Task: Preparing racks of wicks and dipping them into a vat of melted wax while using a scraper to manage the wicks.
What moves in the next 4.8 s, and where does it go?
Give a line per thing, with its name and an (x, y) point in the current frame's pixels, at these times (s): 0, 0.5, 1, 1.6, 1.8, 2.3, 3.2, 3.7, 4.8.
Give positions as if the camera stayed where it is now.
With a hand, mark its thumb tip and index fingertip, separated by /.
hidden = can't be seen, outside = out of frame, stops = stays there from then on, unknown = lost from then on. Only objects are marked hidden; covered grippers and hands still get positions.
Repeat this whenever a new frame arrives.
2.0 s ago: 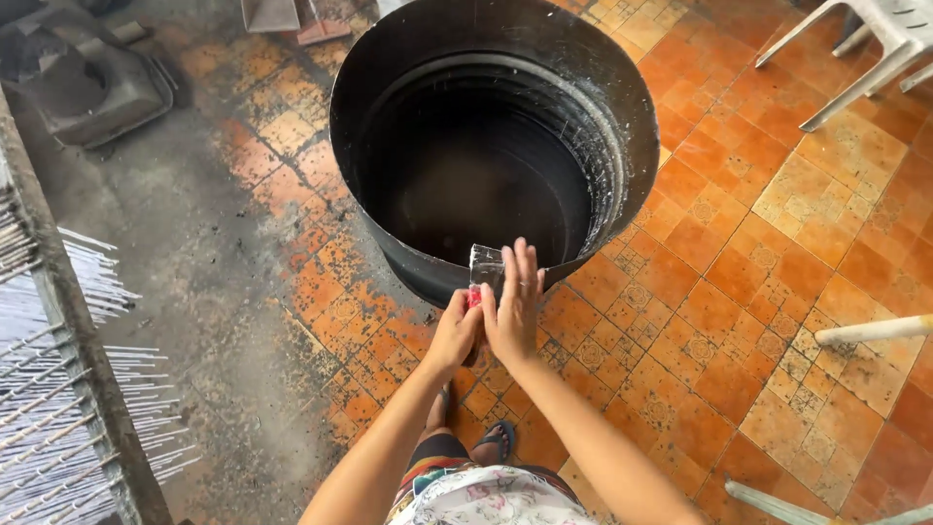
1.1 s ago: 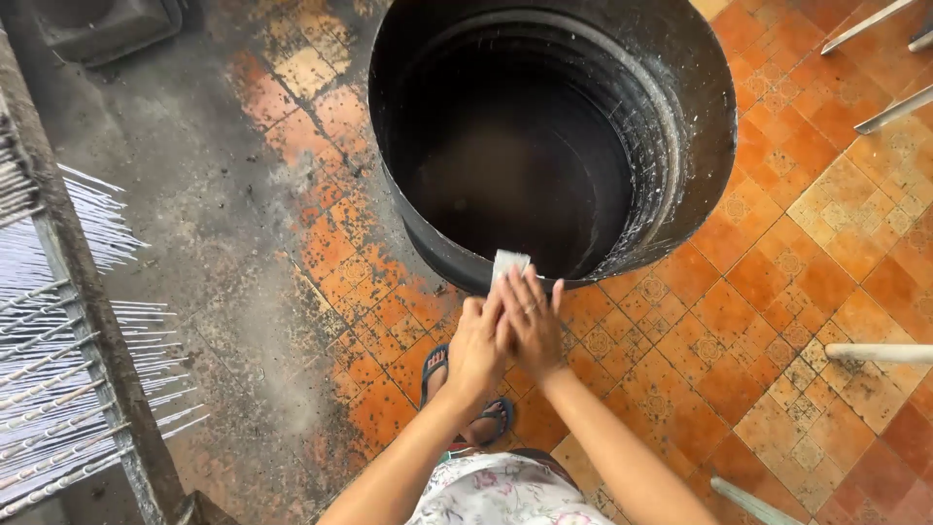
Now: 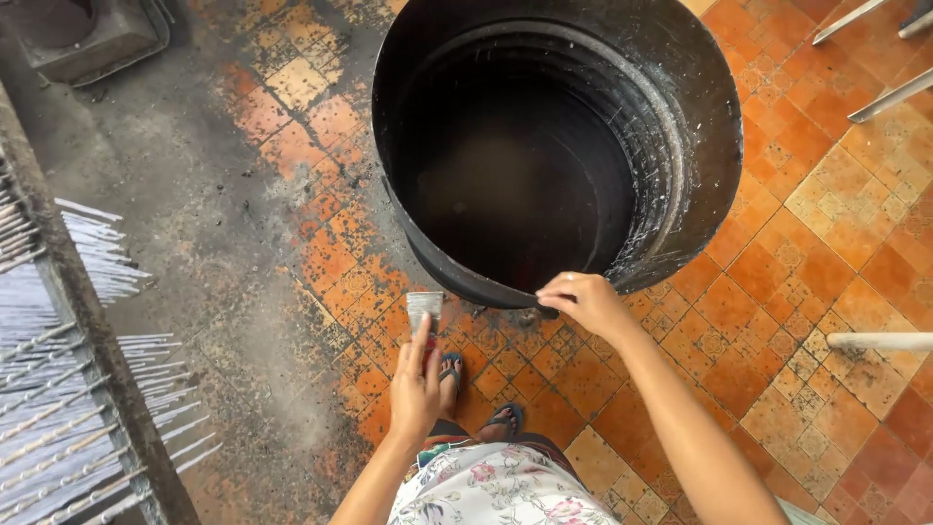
metal scraper with red handle: (423, 327) (504, 218) (880, 210) outside outside outside outside outside outside
left hand: (438, 353)/(424, 316) (514, 246)/(506, 204) (906, 220)/(856, 187) outside outside outside outside outside outside
right hand: (542, 302)/(537, 296) (626, 224)/(623, 219) (885, 345)/(869, 334) outside outside outside outside outside outside

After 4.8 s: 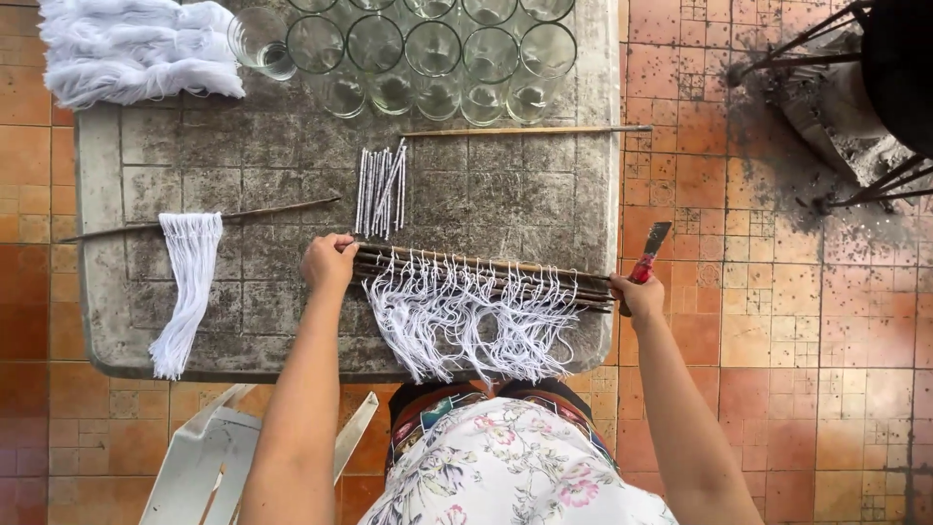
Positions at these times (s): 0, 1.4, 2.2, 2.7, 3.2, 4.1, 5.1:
metal scraper with red handle: (644, 264) (645, 303) (635, 304) (634, 306) (637, 303) (637, 335) (636, 316)
bundle of wooden rods with white wicks: (478, 280) (475, 288) (481, 288) (481, 289) (482, 291) (476, 316) (477, 302)
left hand: (353, 247)/(349, 244) (348, 267)/(344, 261) (347, 266)/(337, 255) (349, 270)/(351, 264) (353, 270)/(353, 265) (343, 288)/(332, 279) (346, 280)/(342, 277)
right hand: (613, 276)/(623, 280) (607, 306)/(617, 312) (605, 305)/(618, 302) (605, 310)/(616, 312) (610, 305)/(620, 308) (610, 329)/(616, 332) (606, 313)/(615, 314)

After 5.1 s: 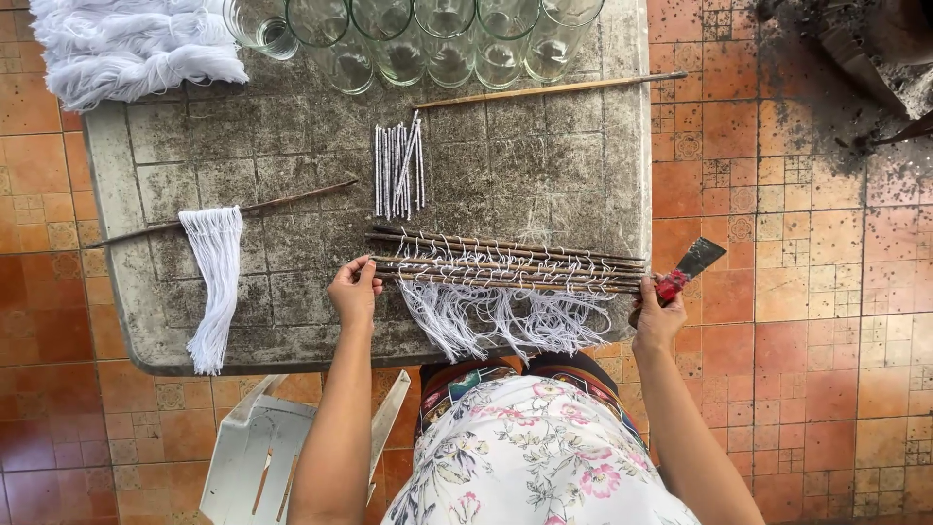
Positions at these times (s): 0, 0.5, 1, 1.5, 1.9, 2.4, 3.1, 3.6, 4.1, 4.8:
metal scraper with red handle: (678, 279) (681, 312) (743, 359) outside outside outside outside outside outside outside
bundle of wooden rods with white wicks: (506, 276) (502, 301) (557, 367) (806, 503) outside outside outside outside outside outside
left hand: (372, 264)/(368, 261) (370, 276)/(364, 282) (413, 357)/(411, 357) (712, 484)/(695, 469) outside outside outside unknown
right hand: (645, 278)/(655, 278) (646, 308)/(652, 312) (706, 356)/(710, 358) outside outside outside outside outside outside outside

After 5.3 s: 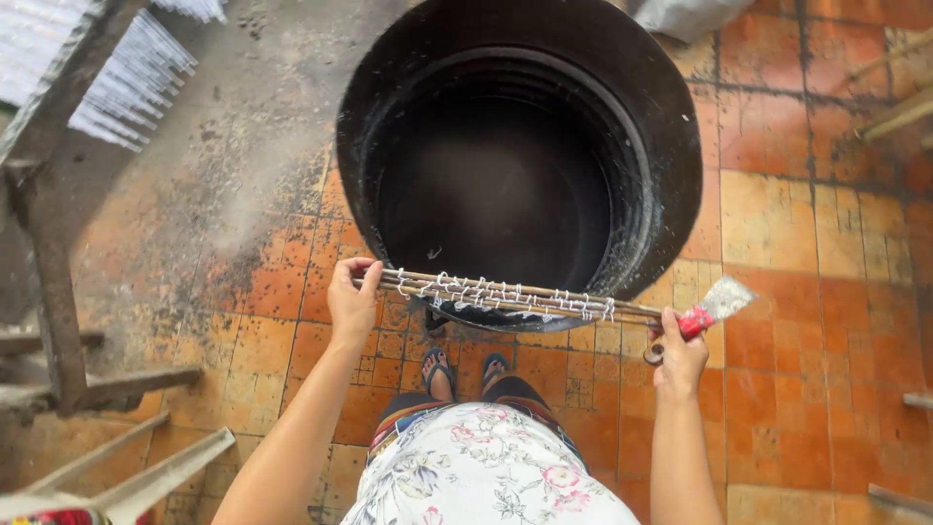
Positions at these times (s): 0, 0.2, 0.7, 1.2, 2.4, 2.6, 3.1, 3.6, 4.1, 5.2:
metal scraper with red handle: (703, 316) (699, 319) (742, 317) (528, 305) (537, 311) (536, 313) (529, 319) (528, 319) (527, 318) (524, 311)
left hand: (377, 263)/(370, 265) (368, 265)/(365, 267) (398, 252)/(396, 243) (478, 275)/(480, 270) (532, 273)/(532, 255) (512, 253)/(503, 244) (428, 266)/(434, 256) (418, 267)/(428, 253) (419, 264)/(426, 259) (481, 272)/(478, 267)
right hand: (664, 311)/(668, 315) (665, 314)/(664, 318) (702, 313)/(699, 295) (499, 316)/(496, 313) (508, 309)/(514, 319) (507, 311)/(511, 320) (506, 323)/(516, 319) (505, 321)/(514, 312) (506, 322)/(517, 311) (498, 311)/(513, 286)

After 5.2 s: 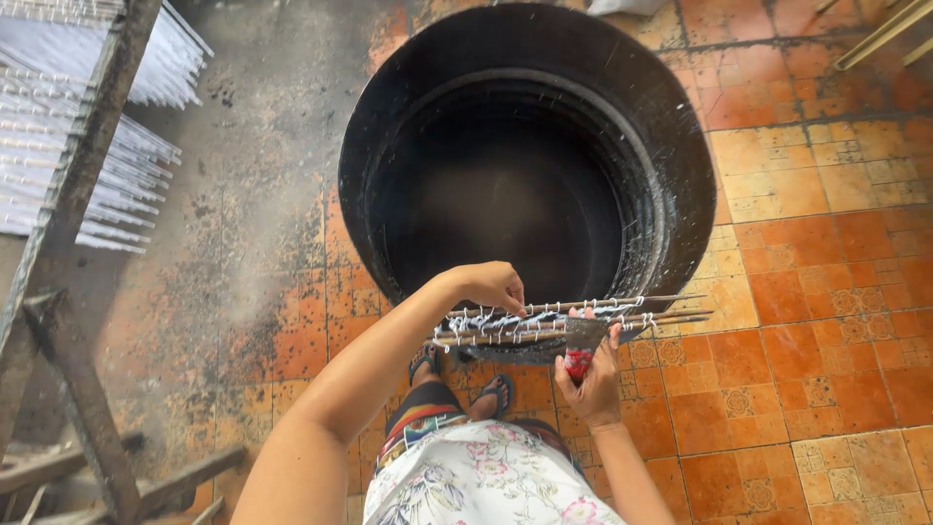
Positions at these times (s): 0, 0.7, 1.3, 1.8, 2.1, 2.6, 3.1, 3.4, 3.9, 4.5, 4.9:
metal scraper with red handle: (580, 351) (583, 322) (578, 301) (582, 291) (598, 300) (616, 275) (614, 275) (608, 255) (609, 241) (621, 201) (617, 91)
bundle of wooden rods with white wicks: (557, 330) (532, 330) (523, 325) (537, 324) (546, 326) (546, 315) (551, 323) (536, 330) stops
single wooden rod with white wicks: (561, 305) (525, 36) (525, 128) (506, 243) (513, 219) (529, 179) (523, 242) (522, 230) (514, 234) (507, 192) (482, 106)
left hand: (525, 317)/(519, 311) (508, 44)/(502, 41) (508, 129)/(501, 123) (488, 243)/(485, 244) (499, 219)/(495, 217) (511, 182)/(508, 177) (497, 241)/(502, 241) (504, 231)/(500, 228) (496, 234)/(493, 235) (491, 194)/(490, 187) (476, 117)/(475, 105)
right hand: (555, 357)/(562, 328) (556, 322)/(571, 296) (552, 298)/(564, 277) (554, 288)/(563, 270) (568, 294)/(569, 293) (587, 269)/(590, 256) (585, 270)/(588, 260) (586, 262)/(583, 282) (589, 248)/(588, 267) (595, 222)/(609, 237) (614, 133)/(628, 112)

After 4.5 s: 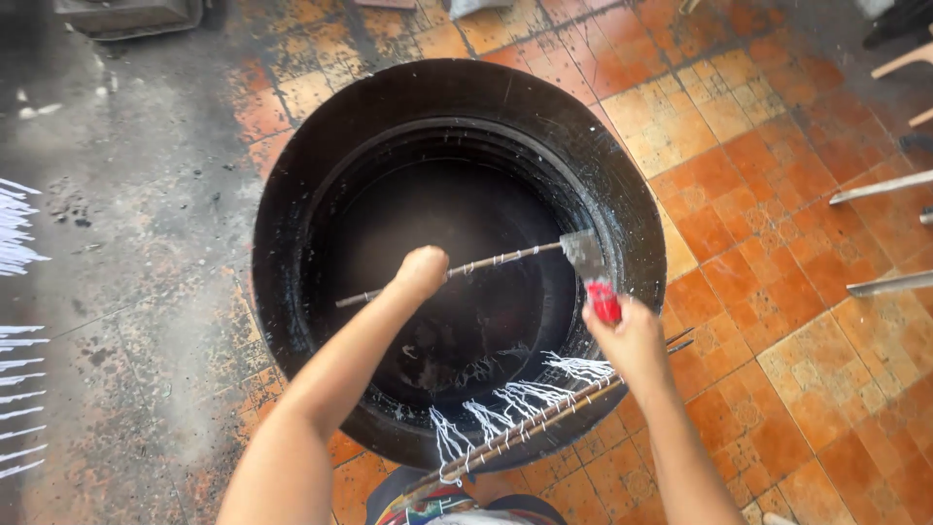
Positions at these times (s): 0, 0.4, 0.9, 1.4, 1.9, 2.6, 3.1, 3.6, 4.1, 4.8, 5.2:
metal scraper with red handle: (596, 284) (568, 195) (585, 233) (569, 274) (571, 282) (573, 283) (570, 284) (579, 285) (591, 282) (620, 315) (576, 262)
single wooden rod with white wicks: (458, 271) (419, 239) (416, 269) (429, 299) (438, 308) (442, 315) (438, 323) (440, 327) (453, 324) (464, 262) (459, 251)
left hand: (442, 278)/(438, 271) (413, 244)/(408, 232) (405, 282)/(403, 266) (423, 315)/(421, 292) (498, 320)/(495, 300) (433, 323)/(433, 307) (439, 331)/(438, 318) (335, 345)/(338, 324) (288, 351)/(298, 339) (263, 317)/(275, 313) (248, 318)/(261, 314)
right hand: (579, 317)/(596, 324) (579, 240)/(585, 211) (590, 275)/(588, 256) (579, 321)/(579, 290) (581, 328)/(578, 300) (582, 330)/(579, 303) (579, 330)/(574, 302) (587, 333)/(583, 303) (599, 330)/(596, 306) (617, 334)/(610, 335) (570, 276)/(582, 275)

